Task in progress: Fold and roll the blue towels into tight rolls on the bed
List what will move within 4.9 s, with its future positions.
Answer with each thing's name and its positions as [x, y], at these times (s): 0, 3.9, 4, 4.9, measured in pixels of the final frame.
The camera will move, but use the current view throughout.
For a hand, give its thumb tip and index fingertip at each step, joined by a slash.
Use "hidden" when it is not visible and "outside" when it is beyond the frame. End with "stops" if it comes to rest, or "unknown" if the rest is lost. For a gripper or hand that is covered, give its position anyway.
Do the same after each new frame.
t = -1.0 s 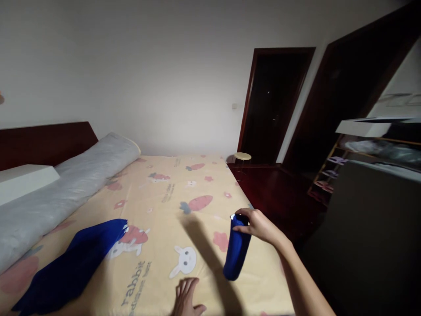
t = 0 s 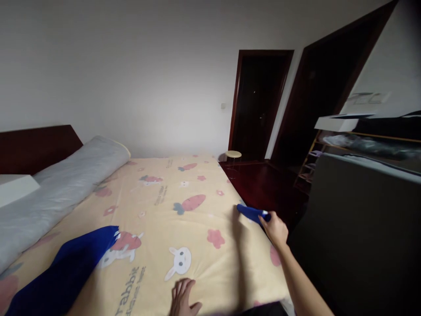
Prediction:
rolled blue towel: [253, 214] [257, 244] stops
blue towel: [66, 267] [183, 284] [184, 286] [186, 257]
right hand: [262, 216]/[266, 216] [186, 263]/[183, 260] [185, 261]/[184, 263] [227, 258]/[224, 256]

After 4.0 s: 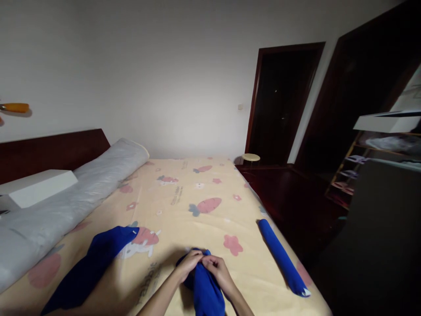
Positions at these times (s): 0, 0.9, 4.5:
blue towel: [205, 286] [206, 256] [209, 262]
right hand: [203, 262]/[201, 265] [247, 267]/[242, 263] [267, 270]/[265, 269]

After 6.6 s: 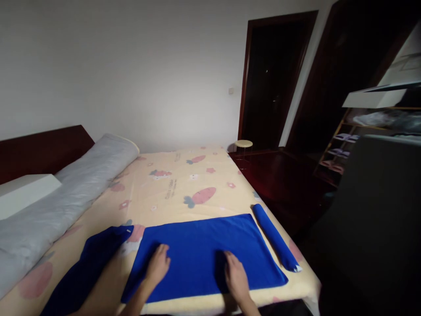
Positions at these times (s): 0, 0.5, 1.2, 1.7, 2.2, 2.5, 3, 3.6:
left hand: [165, 259]/[169, 249] [177, 271]/[172, 257] [187, 262]/[189, 244] [161, 268]/[159, 254] [159, 255]/[156, 243] [202, 260]/[203, 245] [160, 263]/[159, 250] [184, 238]/[182, 228]
right hand: [230, 265]/[224, 253] [217, 262]/[216, 248] [207, 260]/[204, 246] [243, 253]/[244, 241] [240, 248]/[240, 238] [209, 256]/[203, 243] [236, 243]/[236, 232] [220, 233]/[218, 223]

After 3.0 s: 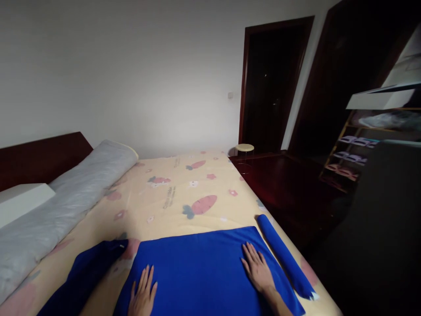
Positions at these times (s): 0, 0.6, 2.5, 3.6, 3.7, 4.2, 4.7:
left hand: [155, 283]/[155, 267] [182, 253]/[181, 241] [155, 244]/[148, 236] [169, 255]/[167, 243] [185, 258]/[184, 244] [151, 289]/[150, 270] [166, 284]/[166, 265]
right hand: [240, 260]/[239, 246] [222, 248]/[220, 236] [239, 234]/[248, 227] [228, 245]/[232, 233] [215, 255]/[216, 240] [259, 271]/[265, 257] [231, 274]/[233, 257]

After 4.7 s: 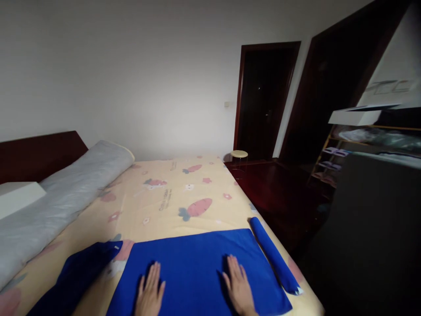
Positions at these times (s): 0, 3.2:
left hand: [161, 285]/[161, 267] [172, 260]/[174, 246]
right hand: [225, 274]/[226, 258] [207, 251]/[206, 238]

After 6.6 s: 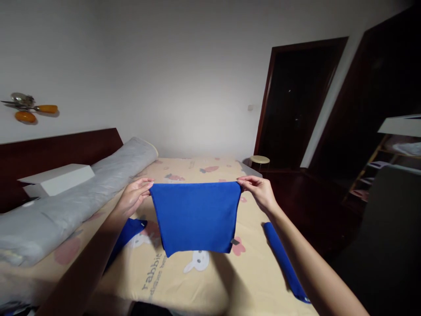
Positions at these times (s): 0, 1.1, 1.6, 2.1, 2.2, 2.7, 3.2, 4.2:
blue towel: [197, 216] [200, 216] [203, 200] [206, 248] [207, 250] [207, 258] stops
right hand: [238, 180]/[237, 180] [232, 189]/[236, 191] [233, 186]/[235, 187] [240, 279]/[243, 285] [243, 286]/[245, 289] [252, 311]/[245, 306] [243, 299]/[236, 290] [212, 277]/[208, 260]

